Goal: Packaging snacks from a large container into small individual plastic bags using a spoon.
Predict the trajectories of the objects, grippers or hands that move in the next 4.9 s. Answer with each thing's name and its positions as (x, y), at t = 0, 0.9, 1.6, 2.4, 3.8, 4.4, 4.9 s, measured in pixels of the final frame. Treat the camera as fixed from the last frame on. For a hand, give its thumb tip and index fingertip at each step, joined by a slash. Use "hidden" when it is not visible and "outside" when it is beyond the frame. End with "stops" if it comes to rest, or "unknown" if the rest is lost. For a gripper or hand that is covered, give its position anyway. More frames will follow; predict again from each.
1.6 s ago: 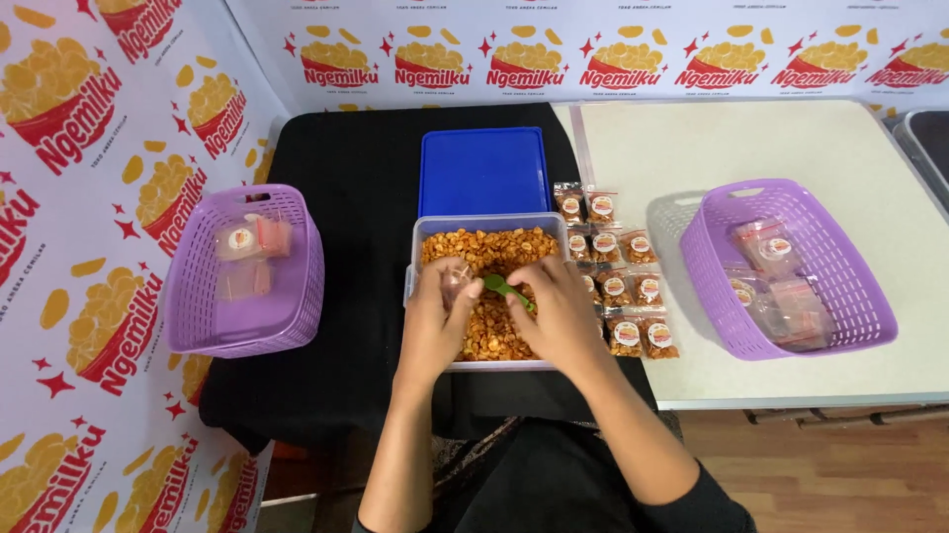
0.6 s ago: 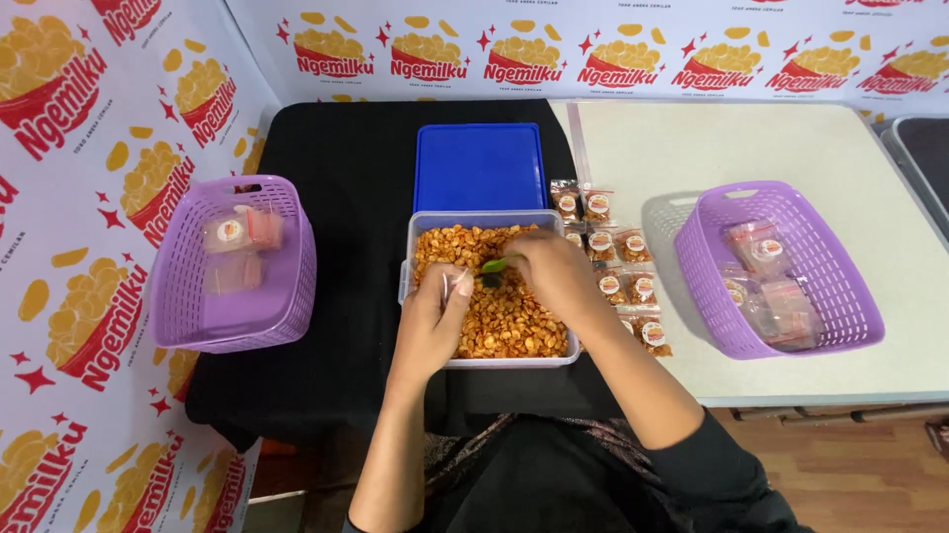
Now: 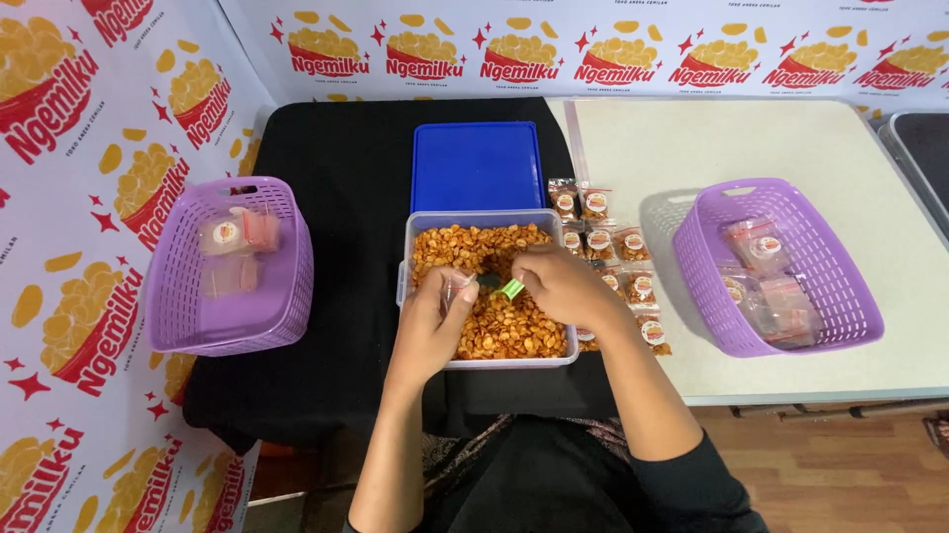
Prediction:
green plastic measuring spoon: (513, 287) (495, 290) (495, 294) (505, 289) (517, 272) (510, 292) (506, 282)
small clear zip bag with round label: (457, 289) (469, 304) (437, 286) (464, 296) (453, 296) stops
left hand: (473, 287)/(469, 284) (503, 314)/(487, 296) (457, 278)/(455, 283) (480, 300)/(470, 288) stops
right hand: (523, 269)/(513, 281) (498, 288)/(498, 288) (508, 291)/(506, 298) (520, 272)/(514, 287) (529, 264)/(521, 262) (519, 278)/(514, 285) (523, 261)/(515, 270)

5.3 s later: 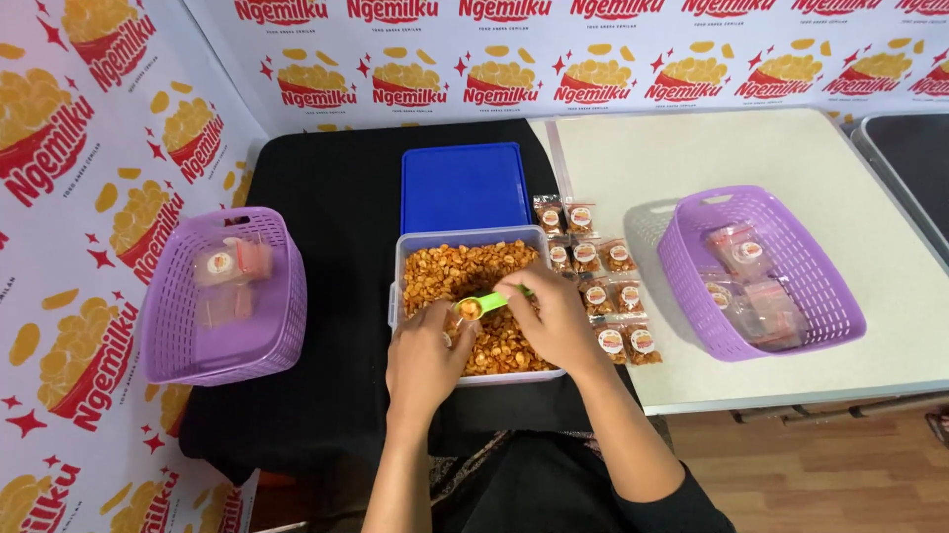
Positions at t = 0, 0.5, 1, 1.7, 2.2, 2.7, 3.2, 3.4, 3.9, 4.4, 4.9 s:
green plastic measuring spoon: (488, 302) (495, 285) (488, 306) (488, 315) (491, 298) (488, 301) (474, 301) (483, 281) (489, 299) (489, 313) (493, 297)
small clear zip bag with round label: (452, 326) (447, 315) (430, 311) (433, 313) (444, 318) (453, 322) (455, 323) (442, 312) (420, 310) (432, 317) (441, 319)
left hand: (472, 326)/(457, 316) (464, 314)/(452, 302) (434, 311)/(442, 306) (447, 313)/(444, 304) (468, 318)/(449, 311) (483, 330)/(455, 314) (476, 324)/(456, 309) (462, 312)/(447, 304) (432, 300)/(438, 300) (448, 306)/(447, 301) (464, 314)/(452, 311)

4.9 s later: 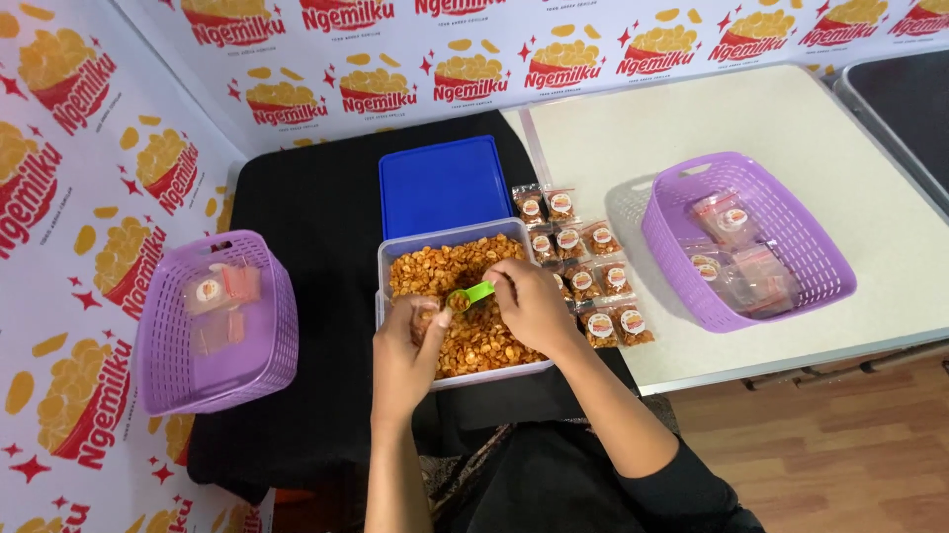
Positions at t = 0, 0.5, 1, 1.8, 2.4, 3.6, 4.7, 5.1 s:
green plastic measuring spoon: (476, 293) (461, 297) (478, 269) (473, 307) (476, 286) (489, 305) (464, 301) (464, 301)
small clear zip bag with round label: (426, 321) (435, 320) (416, 311) (413, 317) (431, 323) (425, 318) (467, 335) (465, 339)
left hand: (446, 313)/(436, 312) (459, 322)/(442, 315) (424, 311)/(425, 303) (434, 312)/(432, 304) (461, 318)/(446, 314) (454, 313)/(445, 305) (464, 309)/(471, 319) (456, 314)/(456, 331)
right hand: (491, 272)/(486, 280) (477, 288)/(469, 286) (493, 263)/(486, 260) (487, 288)/(481, 296) (513, 271)/(509, 285) (521, 296)/(517, 292) (473, 328)/(469, 303) (474, 318)/(454, 283)

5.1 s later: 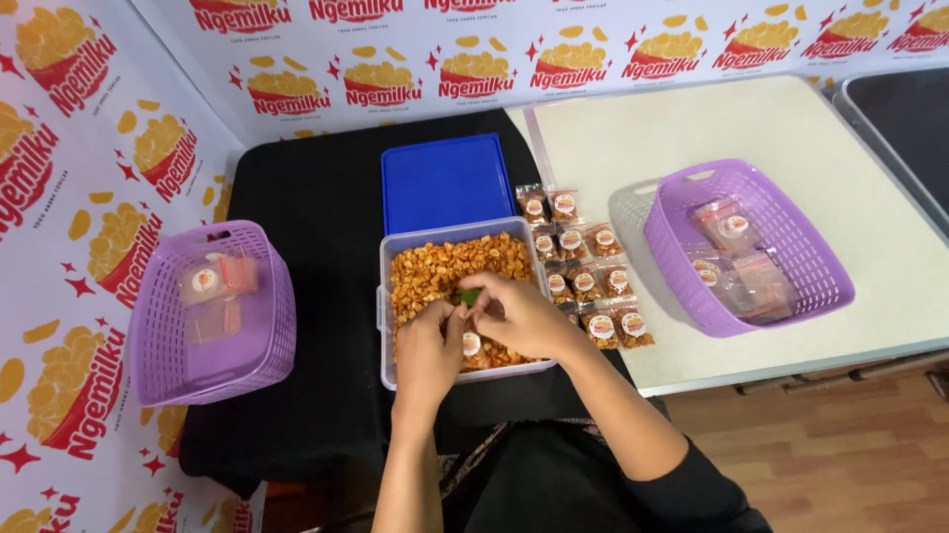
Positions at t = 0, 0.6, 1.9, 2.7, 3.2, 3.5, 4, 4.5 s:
small clear zip bag with round label: (469, 339) (470, 341) (469, 336) (467, 337) (467, 340) (473, 341) (472, 340) (605, 187)
left hand: (460, 313)/(460, 330) (461, 315)/(468, 329) (458, 306)/(462, 319) (460, 307)/(463, 316) (464, 314)/(467, 322) (470, 316)/(471, 323) (456, 309)/(460, 331) (450, 311)/(459, 309)
right hand: (479, 317)/(459, 282) (476, 314)/(473, 308) (493, 306)/(477, 304) (479, 307)/(479, 320) (474, 320)/(472, 325) (473, 313)/(471, 324) (476, 316)/(479, 319) (593, 198)/(597, 203)

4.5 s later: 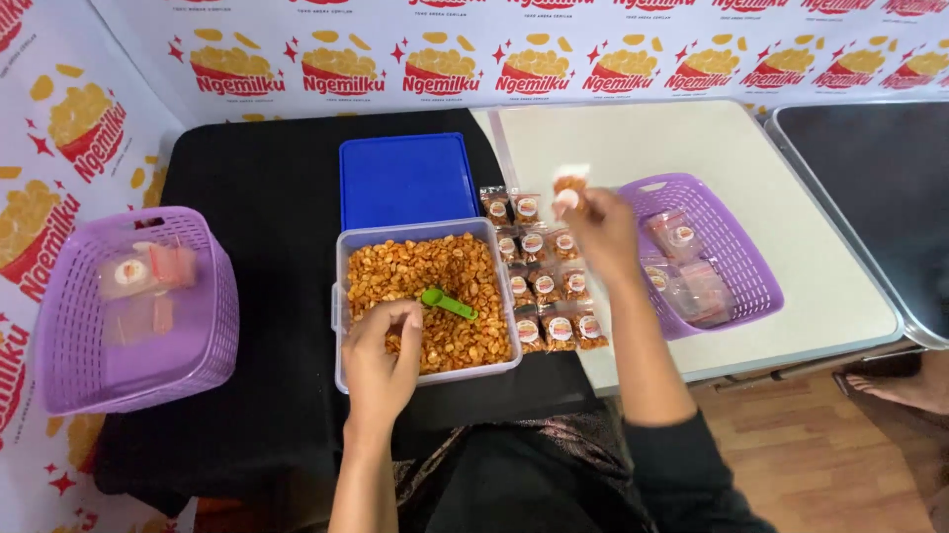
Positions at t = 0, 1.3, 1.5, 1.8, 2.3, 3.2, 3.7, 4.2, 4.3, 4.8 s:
small clear zip bag with round label: (569, 194) (550, 207) (552, 208) (562, 214) stops
small clear zip bag with round label: hidden hidden hidden hidden hidden (676, 237) (504, 331) (477, 339) (475, 345) (455, 437)
left hand: (413, 314)/(423, 312) (416, 324)/(420, 308) (419, 325)/(421, 310) (416, 325)/(422, 313) (421, 327)/(427, 317) (453, 361)/(463, 387) unknown
right hand: (558, 205)/(561, 209) (545, 214)/(557, 226) (547, 214)/(560, 221) (567, 195)/(571, 199) (656, 294)/(654, 267) (684, 230)/(691, 235) (508, 321)/(507, 318) (494, 333)/(486, 321) (487, 339)/(483, 335) (472, 432)/(468, 433)

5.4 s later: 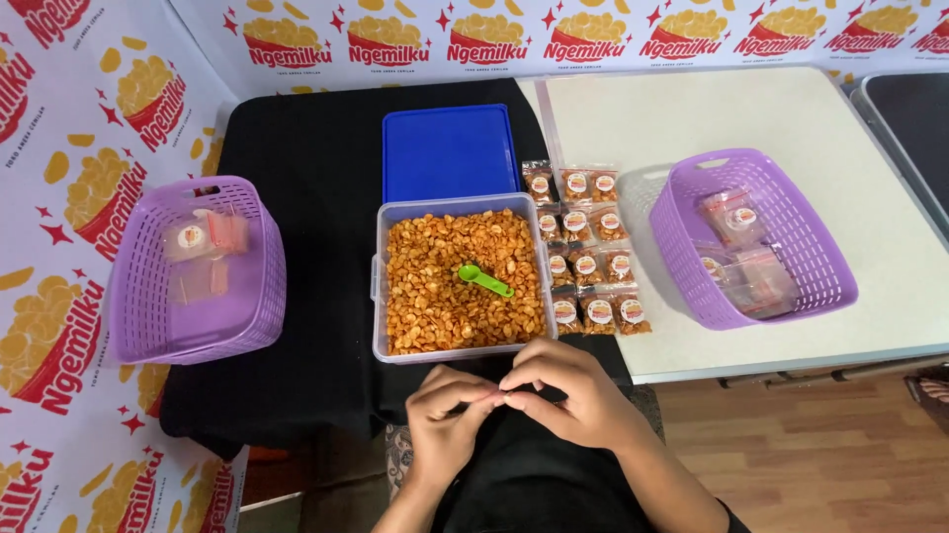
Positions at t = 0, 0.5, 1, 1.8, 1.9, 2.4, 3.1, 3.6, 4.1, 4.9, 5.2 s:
small clear zip bag with round label: (498, 394) (508, 397) (509, 400) (494, 410) (493, 410) (496, 415) (502, 422) (512, 388) (368, 479) (437, 392) (408, 377)
left hand: (505, 395)/(501, 393) (509, 397)/(513, 395) (516, 402)/(515, 391) (523, 410)/(506, 389) (520, 405)/(499, 374) (520, 402)/(502, 395) (522, 411)/(515, 419) (542, 425)/(528, 413) (590, 418)/(598, 421) (458, 399)/(446, 373) (440, 389)/(420, 364)
right hand: (507, 397)/(502, 388) (515, 404)/(516, 394) (520, 405)/(513, 400) (510, 417)/(498, 412) (510, 413)/(517, 416) (502, 417)/(500, 418) (505, 423)/(523, 424) (508, 408)/(521, 403) (368, 499)/(382, 499) (442, 406)/(447, 407) (464, 281)/(470, 266)

